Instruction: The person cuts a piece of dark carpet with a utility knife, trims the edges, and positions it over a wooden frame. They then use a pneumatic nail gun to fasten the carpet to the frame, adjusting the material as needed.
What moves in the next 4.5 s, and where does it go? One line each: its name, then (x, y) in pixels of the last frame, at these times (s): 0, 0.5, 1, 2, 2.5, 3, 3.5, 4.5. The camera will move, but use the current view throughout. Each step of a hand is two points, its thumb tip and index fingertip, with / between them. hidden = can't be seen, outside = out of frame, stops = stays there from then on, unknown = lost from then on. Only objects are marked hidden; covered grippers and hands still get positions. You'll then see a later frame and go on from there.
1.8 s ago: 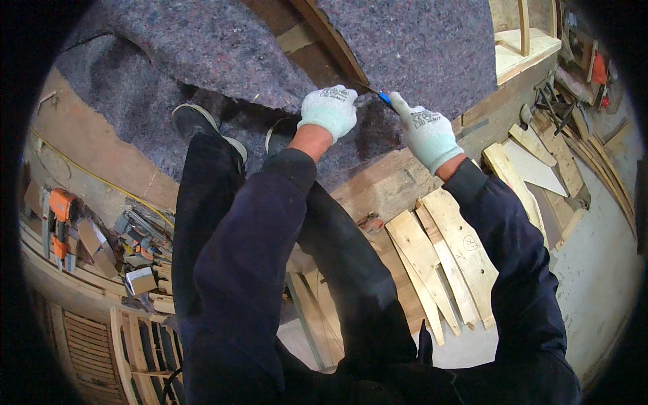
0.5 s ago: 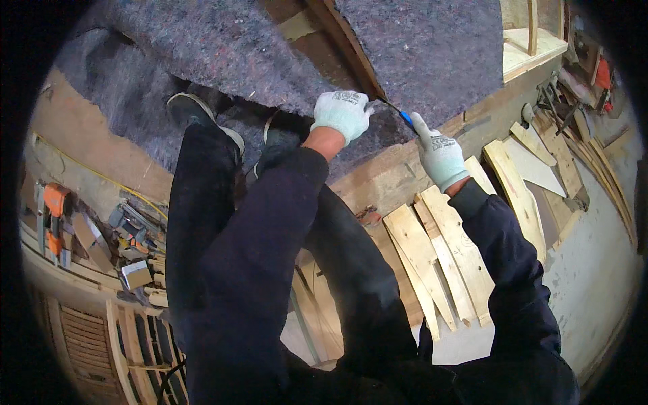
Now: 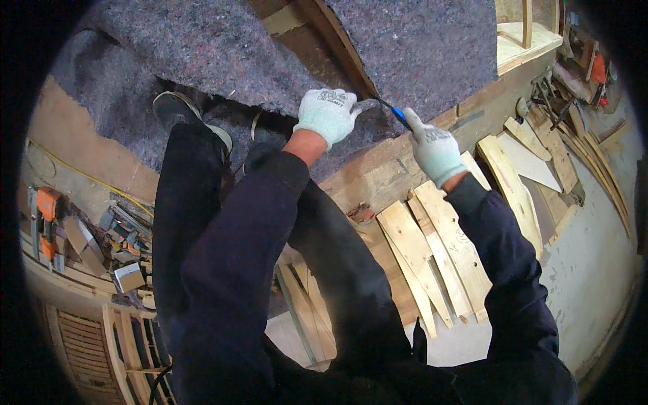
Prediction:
blue utility knife: (399, 115) (399, 127) (402, 138) (354, 170) (264, 261) (182, 254) (100, 258) (69, 257)
loose dark grey carpet piece: (192, 56) (197, 65) (187, 72) (112, 35) (112, 35) (112, 35) (89, 32) (105, 35)
left hand: (360, 109)/(349, 104) (349, 119)/(338, 112) (337, 125)/(326, 119) (341, 191)/(339, 177) (295, 273)/(297, 254) (183, 246)/(196, 240) (100, 255)/(107, 250) (67, 258)/(80, 251)
right hand: (415, 134)/(408, 110) (413, 145)/(407, 122) (417, 157)/(412, 136) (354, 192)/(350, 164) (317, 281)/(314, 228) (283, 243)/(286, 214) (162, 129)/(188, 85) (113, 21)/outside

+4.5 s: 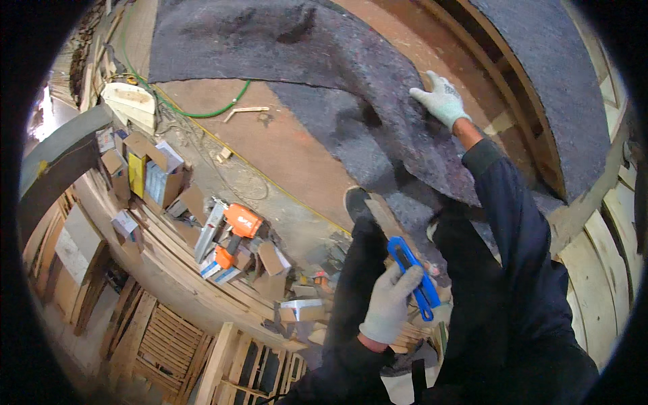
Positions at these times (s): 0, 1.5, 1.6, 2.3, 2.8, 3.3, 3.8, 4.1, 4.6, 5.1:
blue utility knife: (407, 268) (379, 261) (367, 249) (339, 151) (297, 109) (206, 53) (153, 258) (175, 344) outside outside
loose dark grey carpet piece: (349, 91) (326, 81) (309, 81) (337, 90) (383, 147) (399, 112) (379, 138) (395, 196) (453, 299) (489, 279)
left hand: (416, 268)/(424, 265) (378, 250)/(392, 238) (362, 238)/(375, 222) (341, 138)/(350, 138) (303, 84)/(321, 86) (227, 44)/outside (125, 250)/(148, 207) (132, 327)/(167, 306) outside/(259, 394) outside
right hand: (412, 91)/(432, 72) (424, 142)/(430, 137) (420, 181)/(425, 174) (476, 259)/(480, 249) (524, 274)/(517, 270) (515, 257)/(486, 248) (563, 269)/(556, 278) (597, 342)/(588, 350) (567, 354)/(560, 358) (573, 327)/(568, 318)

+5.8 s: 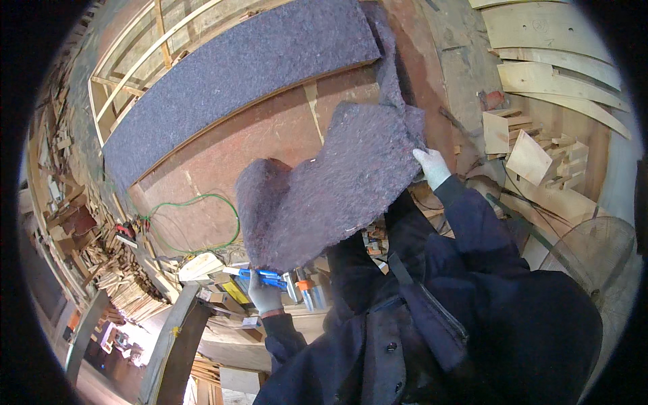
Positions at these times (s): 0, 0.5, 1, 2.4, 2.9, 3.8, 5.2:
blue utility knife: (261, 277) (253, 279) (235, 288) (225, 303) (235, 289) (224, 281) hidden
loose dark grey carpet piece: (329, 187) (319, 184) (325, 165) (326, 141) (328, 129) (402, 152) outside
left hand: (252, 272)/(259, 268) (245, 272)/(253, 268) (240, 269)/(247, 266) (242, 271)/(246, 268) (245, 263)/(250, 259) (221, 274)/(224, 273) unknown
right hand: (415, 150)/(408, 151) (392, 153)/(385, 155) (420, 162)/(419, 166) (422, 141)/(431, 142) (426, 143)/(433, 145) (517, 155)/(511, 154) unknown

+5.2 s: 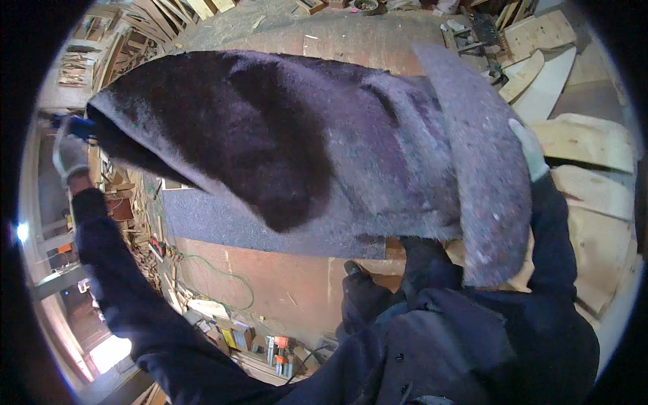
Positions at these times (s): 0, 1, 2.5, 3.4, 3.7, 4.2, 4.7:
blue utility knife: (74, 125) (375, 235) (332, 216) stops
loose dark grey carpet piece: (324, 147) (310, 115) stops
left hand: (76, 131)/(74, 114) (359, 233)/(366, 233) (383, 327)/(385, 323) (398, 315)/(401, 314) (402, 313)/(405, 312) (396, 326)/(397, 322) (384, 346)/(385, 344)
right hand: (511, 125)/(499, 124) (381, 240)/(386, 237) (430, 222)/(434, 224) (440, 179)/(444, 182) (434, 181)/(439, 185) (432, 202)/(439, 204) (436, 234)/(439, 237)

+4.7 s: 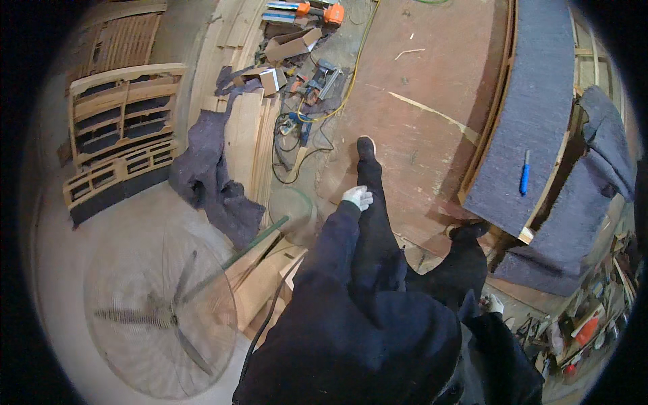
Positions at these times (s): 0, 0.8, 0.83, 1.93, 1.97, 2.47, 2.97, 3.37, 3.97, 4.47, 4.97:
green air hose: (433, 2) (433, 2) (433, 2) (433, 2) (433, 2) (433, 2) (433, 2) (433, 2) (433, 2) (433, 2) outside
left hand: (362, 189)/(366, 190) (337, 110)/(340, 111) (338, 108)/(342, 109) unknown
right hand: (492, 294)/(487, 296) (410, 227)/(406, 232) (408, 227)/(405, 232) (479, 251)/(475, 252) (482, 247)/(477, 248) (481, 167)/(480, 170) (531, 81)/(529, 86) (531, 27)/(529, 31) outside outside outside

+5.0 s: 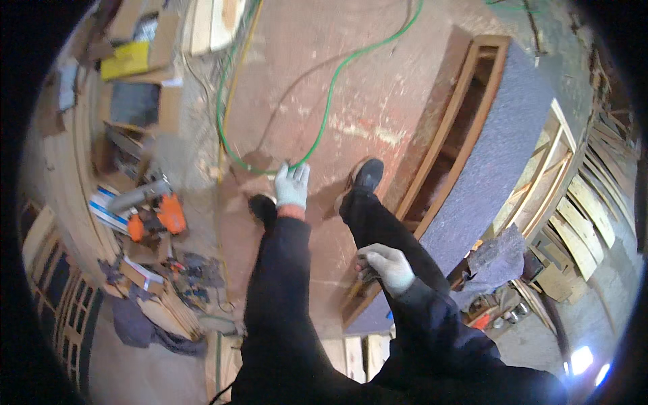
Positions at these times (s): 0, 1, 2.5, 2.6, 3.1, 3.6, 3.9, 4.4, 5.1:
green air hose: (289, 168) hidden hidden hidden hidden hidden hidden hidden (628, 226)
yellow and black pneumatic nail gun: outside outside hidden hidden (558, 24) (570, 52) (576, 61) (590, 110) (575, 172)

